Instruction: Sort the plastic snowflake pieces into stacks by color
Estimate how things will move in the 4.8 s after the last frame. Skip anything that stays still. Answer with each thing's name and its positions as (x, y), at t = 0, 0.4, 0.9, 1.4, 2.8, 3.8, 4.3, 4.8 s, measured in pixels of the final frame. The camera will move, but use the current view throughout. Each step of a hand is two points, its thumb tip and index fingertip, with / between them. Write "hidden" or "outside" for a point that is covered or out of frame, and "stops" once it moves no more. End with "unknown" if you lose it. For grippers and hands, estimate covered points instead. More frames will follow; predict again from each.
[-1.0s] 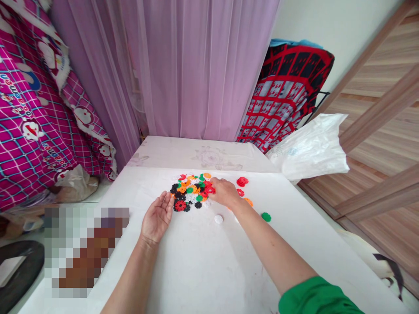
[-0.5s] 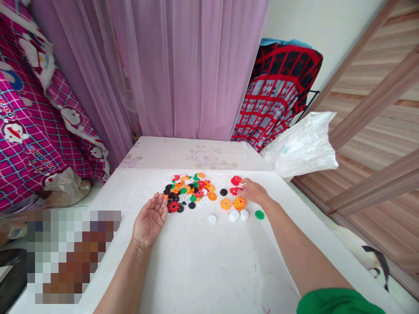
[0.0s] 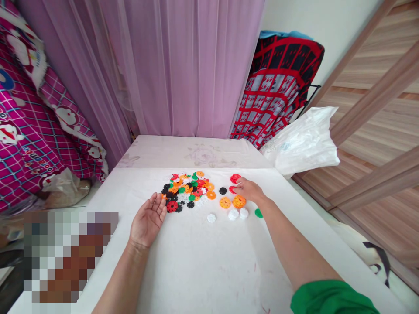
red snowflake piece: hidden hidden hidden (201, 183) (234, 187) hidden hidden hidden
red snowflake piece: hidden hidden hidden hidden (197, 193) (196, 193) (233, 184) (233, 188)
right hand: (234, 190)/(235, 183) (242, 187)/(239, 188) (240, 189)/(239, 189) (206, 185)/(205, 182) (235, 192)/(233, 185) (198, 198)/(195, 189) (232, 189)/(232, 181) (235, 191)/(235, 186)

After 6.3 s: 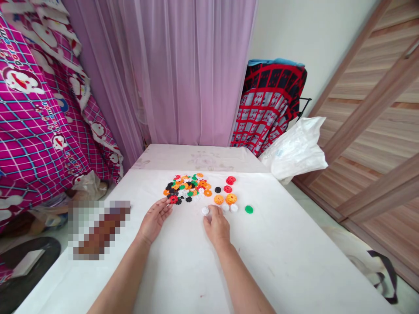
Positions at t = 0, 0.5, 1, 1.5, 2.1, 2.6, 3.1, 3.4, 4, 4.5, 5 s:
right hand: (208, 218)/(208, 208) (209, 218)/(207, 210) (214, 221)/(211, 212) (232, 228)/(226, 224) (234, 224)/(228, 219) (235, 224)/(229, 217) (235, 224)/(229, 216) (222, 228)/(214, 222) (228, 225)/(222, 217) stops

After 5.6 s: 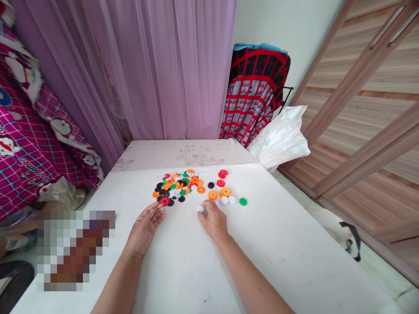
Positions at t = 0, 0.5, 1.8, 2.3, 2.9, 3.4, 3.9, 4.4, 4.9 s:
small white snowflake stack: (200, 208) (207, 207) hidden (211, 209) stops
white snowflake piece: hidden hidden (195, 189) (212, 205) (212, 207) (211, 208) (211, 208) (211, 208) hidden
white snowflake piece: hidden hidden hidden hidden hidden (197, 194) (195, 194) (204, 195) (211, 206)
left hand: (155, 209)/(157, 205) (157, 208)/(159, 205) (157, 206)/(160, 203) (155, 203)/(158, 199) stops
right hand: (202, 213)/(203, 208) (207, 210)/(207, 206) (197, 190)/(198, 187) (215, 209)/(213, 204) (214, 210)/(212, 208) (207, 198)/(204, 196) (199, 196)/(195, 193) (206, 198)/(203, 191) (215, 209)/(211, 201)

